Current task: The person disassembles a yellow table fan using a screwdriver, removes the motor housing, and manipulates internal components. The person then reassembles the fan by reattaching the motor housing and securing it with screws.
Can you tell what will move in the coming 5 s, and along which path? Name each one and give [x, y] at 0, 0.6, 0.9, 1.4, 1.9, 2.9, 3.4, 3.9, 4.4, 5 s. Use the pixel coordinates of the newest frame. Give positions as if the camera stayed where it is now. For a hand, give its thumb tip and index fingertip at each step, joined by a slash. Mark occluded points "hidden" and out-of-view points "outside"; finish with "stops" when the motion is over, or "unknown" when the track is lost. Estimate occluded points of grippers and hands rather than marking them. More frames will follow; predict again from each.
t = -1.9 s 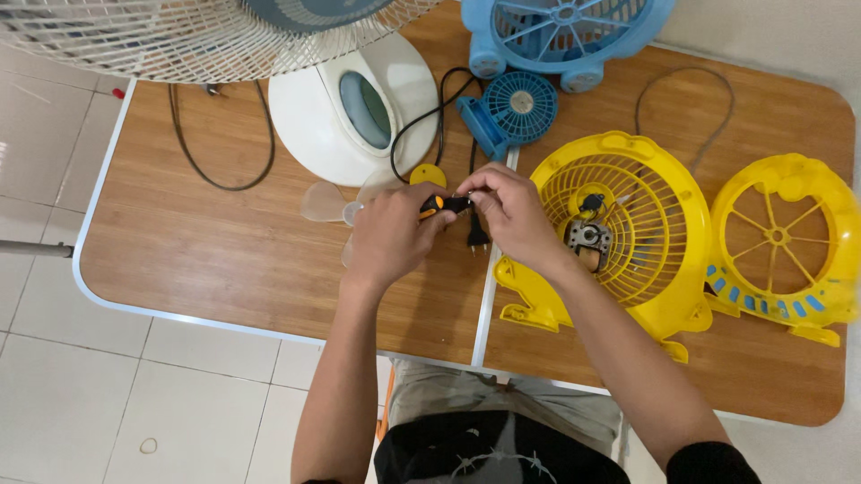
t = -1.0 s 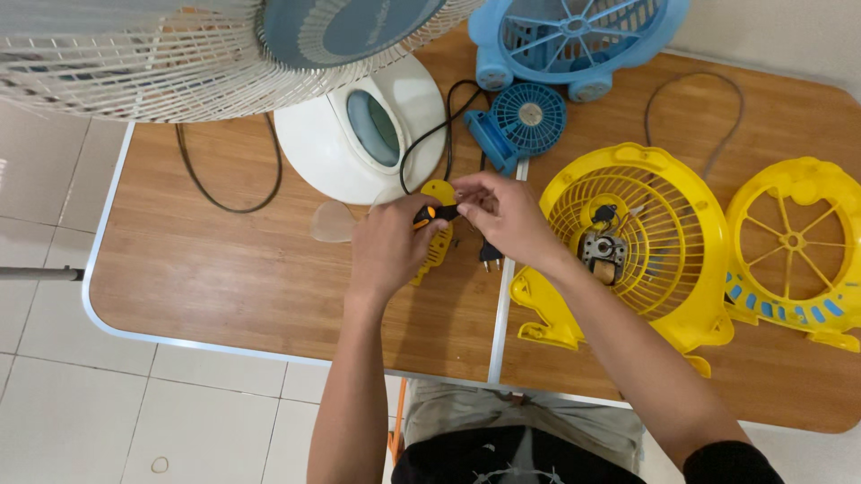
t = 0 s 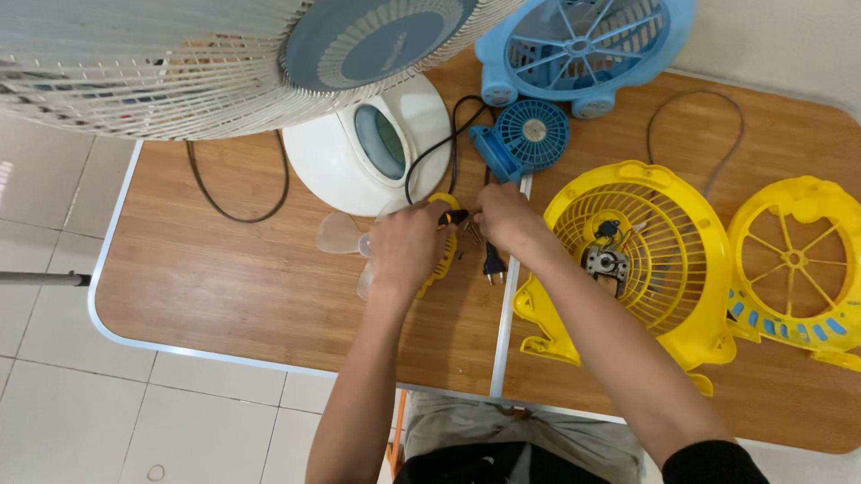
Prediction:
black and orange screwdriver: [453, 216] [472, 186] [485, 193] [511, 209] [624, 263] [628, 263] [637, 259] [553, 264] [416, 263] [415, 264]
small metal motor rotor: [607, 261] [607, 261] [607, 261] hidden hidden hidden [628, 260] [558, 250] [446, 238] [444, 241]
left hand: [453, 228]/[445, 212] [451, 185]/[455, 178] [449, 183]/[453, 179] [519, 215]/[512, 188] [613, 271]/[616, 245] [626, 283]/[627, 257] [649, 266]/[648, 250] [568, 268]/[569, 252] [431, 280]/[409, 239] [435, 282]/[404, 267]
right hand: [478, 218]/[485, 209] [486, 200]/[490, 193] [485, 190]/[481, 189] [555, 198]/[548, 179] [644, 270]/[638, 248] [625, 280]/[627, 249] [632, 273]/[635, 246] [560, 271]/[556, 245] [448, 259]/[444, 235] [443, 264]/[436, 236]

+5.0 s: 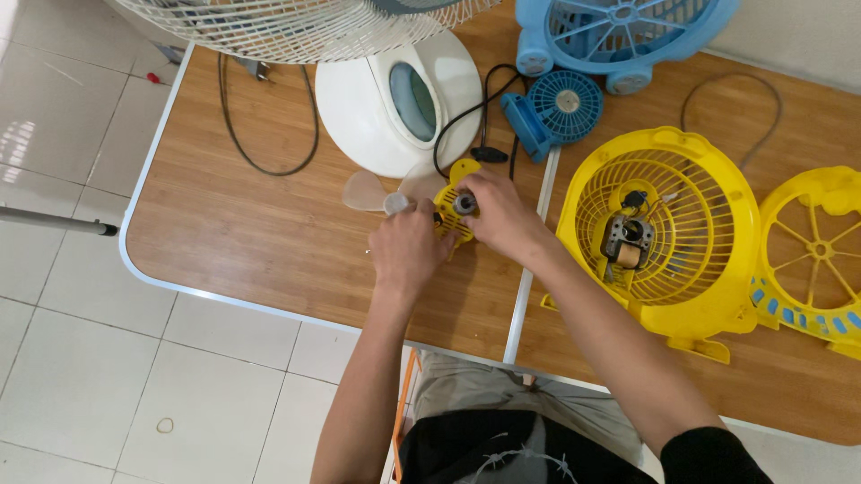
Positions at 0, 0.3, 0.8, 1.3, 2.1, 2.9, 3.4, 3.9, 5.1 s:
black and orange screwdriver: [437, 216] [437, 216] [479, 204] [627, 221] hidden [670, 206] [663, 211] [667, 215] [667, 222]
yellow fan rear housing with motor: [652, 235] [652, 235] [652, 235] [648, 238] [629, 261] [638, 267] [633, 264] [634, 262] [643, 264]
small metal motor rotor: [465, 203] [465, 205] [499, 199] [446, 207] stops
left hand: [457, 236]/[426, 219] [455, 234]/[431, 208] [485, 212]/[481, 181] [621, 234]/[635, 202] [617, 274]/[625, 241] [665, 220]/[685, 189] [655, 226]/[678, 199] [654, 226]/[680, 202] [676, 235]/[669, 212]
right hand: [465, 219]/[460, 190] [471, 220]/[462, 187] [503, 223]/[501, 173] [650, 243]/[655, 206] [644, 296]/[645, 252] [650, 236]/[657, 212] [644, 241]/[639, 224] stops

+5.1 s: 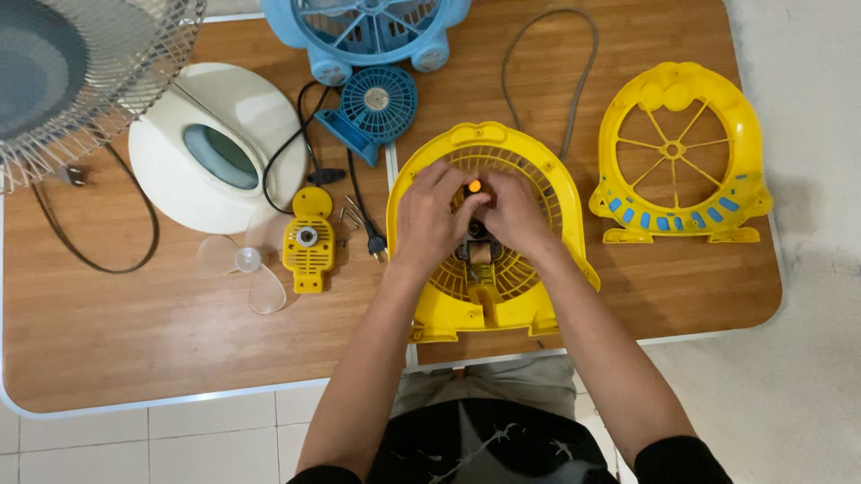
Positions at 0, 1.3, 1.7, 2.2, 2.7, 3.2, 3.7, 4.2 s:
black and orange screwdriver: [474, 188] [469, 192] [476, 185] hidden hidden hidden [445, 158] [453, 102]
yellow fan rear housing with motor: [484, 230] [484, 234] [480, 232] [479, 257] [487, 257] [515, 233] [560, 149] [568, 94]
left hand: [486, 198]/[471, 179] [479, 195]/[464, 186] [483, 195]/[472, 175] [455, 228]/[451, 194] [410, 257]/[387, 205] [440, 230]/[408, 177] [465, 162]/[455, 116] [473, 109]/[465, 77]
right hand: [475, 205]/[472, 186] [472, 201]/[471, 189] [474, 196]/[474, 179] [529, 249]/[531, 209] [552, 255]/[573, 208] [588, 234]/[608, 183] [629, 162]/[682, 99] [645, 112]/[671, 83]

